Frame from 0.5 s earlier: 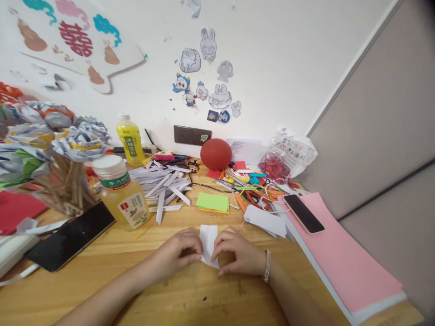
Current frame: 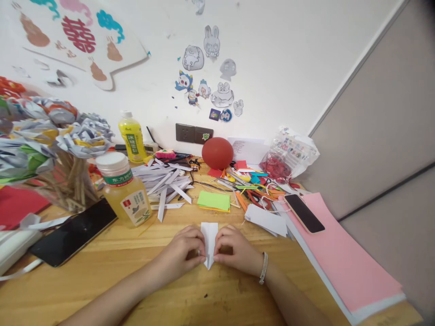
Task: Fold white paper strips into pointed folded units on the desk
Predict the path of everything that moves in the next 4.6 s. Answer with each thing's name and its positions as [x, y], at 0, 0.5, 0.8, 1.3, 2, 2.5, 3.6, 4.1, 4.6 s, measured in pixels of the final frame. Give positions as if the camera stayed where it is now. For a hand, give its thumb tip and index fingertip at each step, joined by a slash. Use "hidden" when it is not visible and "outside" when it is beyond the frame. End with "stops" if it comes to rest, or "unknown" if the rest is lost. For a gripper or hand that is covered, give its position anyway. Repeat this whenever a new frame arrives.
right hand: [210, 261]/[215, 257] [212, 257]/[215, 256] [210, 268]/[212, 262] [209, 263]/[212, 260] [209, 259]/[214, 257] [210, 254]/[216, 257] [209, 260]/[215, 256] [210, 259]/[216, 256] [210, 272]/[215, 255]

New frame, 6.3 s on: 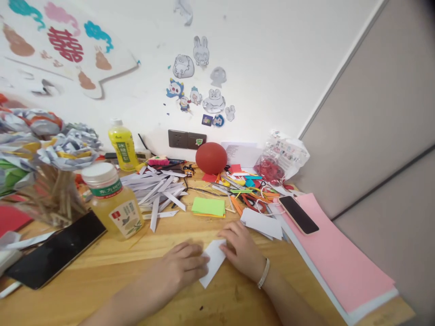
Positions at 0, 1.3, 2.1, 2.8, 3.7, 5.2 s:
white paper strip: [213, 262] [205, 254] [205, 251] [207, 245] stops
left hand: [203, 276]/[211, 272] [199, 266]/[200, 275] [203, 259]/[201, 266] [204, 255]/[201, 259] [203, 255]/[200, 252] [195, 252]/[200, 247]
right hand: [222, 247]/[217, 240] [211, 273]/[213, 272] [209, 262]/[210, 262] [210, 257]/[212, 259] [211, 259]/[210, 249] [219, 252]/[219, 249]

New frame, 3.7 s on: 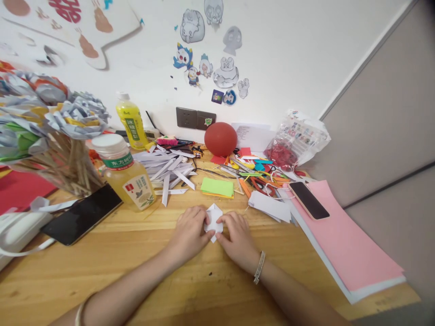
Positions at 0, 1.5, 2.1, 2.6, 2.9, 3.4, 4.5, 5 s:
left hand: [211, 230]/[208, 227] [204, 227]/[209, 223] [205, 223]/[200, 231] [206, 224]/[202, 231] [206, 223]/[203, 229] [203, 217]/[203, 223] [201, 220]/[200, 224] [201, 218]/[199, 221]
right hand: [219, 234]/[218, 226] [226, 229]/[226, 226] [227, 222]/[223, 220] [227, 223]/[227, 229] [226, 225]/[226, 229] [225, 221]/[225, 226] stops

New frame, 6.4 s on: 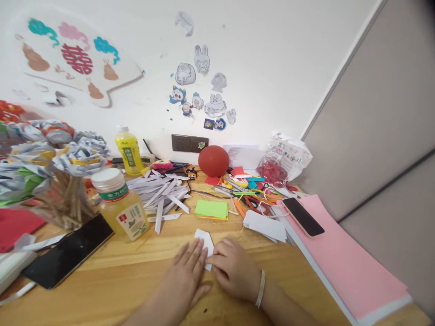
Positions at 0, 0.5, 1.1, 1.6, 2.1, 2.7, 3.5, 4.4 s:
white paper strip: [205, 246] [211, 258] [207, 246] [208, 247] [209, 244] [209, 245] [209, 244] [208, 251]
left hand: [208, 283]/[212, 253] [202, 276]/[210, 265] [197, 251]/[193, 259] [197, 250]/[193, 258] [197, 245]/[196, 251] [197, 243]/[193, 245] [197, 249]/[201, 246] [195, 248]/[195, 251]
right hand: [217, 265]/[205, 263] [227, 252]/[212, 245] [219, 247]/[221, 252] [218, 249]/[220, 255] [220, 246]/[221, 249] [220, 244]/[223, 247] [221, 245]/[218, 245] [216, 245]/[219, 246]

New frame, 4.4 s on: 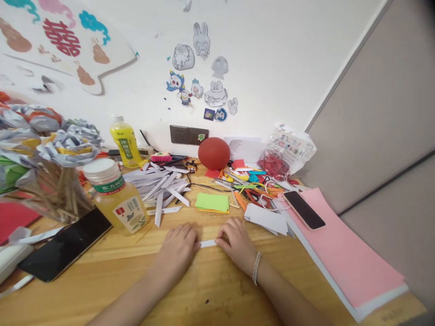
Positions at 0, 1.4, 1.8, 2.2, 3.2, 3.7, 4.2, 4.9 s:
white paper strip: [208, 244] [213, 242] [212, 242] [212, 252] [208, 248] [209, 244] [191, 175] hidden
left hand: [195, 241]/[195, 244] [199, 244]/[191, 254] [198, 246]/[189, 256] [202, 252]/[197, 265] [198, 246]/[192, 257] [193, 243]/[199, 249] [188, 239]/[195, 227] [190, 239]/[196, 239]
right hand: [217, 238]/[220, 239] [226, 234]/[227, 241] [224, 240]/[221, 241] [214, 254]/[215, 256] [218, 251]/[215, 258] [222, 244]/[218, 253] [196, 182]/[193, 179] [258, 221]/[257, 215]

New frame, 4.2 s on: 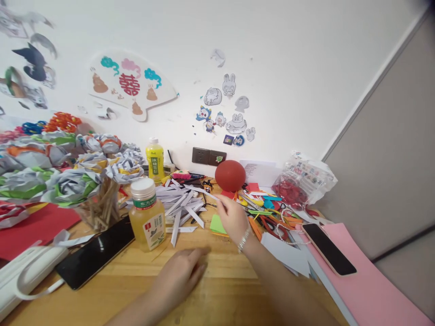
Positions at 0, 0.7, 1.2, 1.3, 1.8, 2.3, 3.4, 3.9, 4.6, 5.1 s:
white paper strip: [286, 254] [277, 247] [279, 248] [272, 244] [220, 278] [222, 278] [229, 277] [229, 276] [224, 267] [224, 267]
left hand: [202, 263]/[209, 251] [205, 264]/[210, 265] [206, 264]/[210, 266] [210, 268]/[214, 259] [212, 282]/[206, 289] outside/[225, 309] [221, 317]/[226, 297] [219, 312]/[225, 298] [222, 314]/[222, 294] [226, 319]/[227, 291]
right hand: [215, 203]/[212, 199] [276, 254]/[274, 247] [286, 248]/[277, 248] [270, 254]/[261, 251] [227, 290]/[225, 291] [225, 272]/[224, 275] [236, 274]/[237, 260] [246, 261]/[243, 266] [237, 266]/[237, 265] [234, 266]/[230, 251]

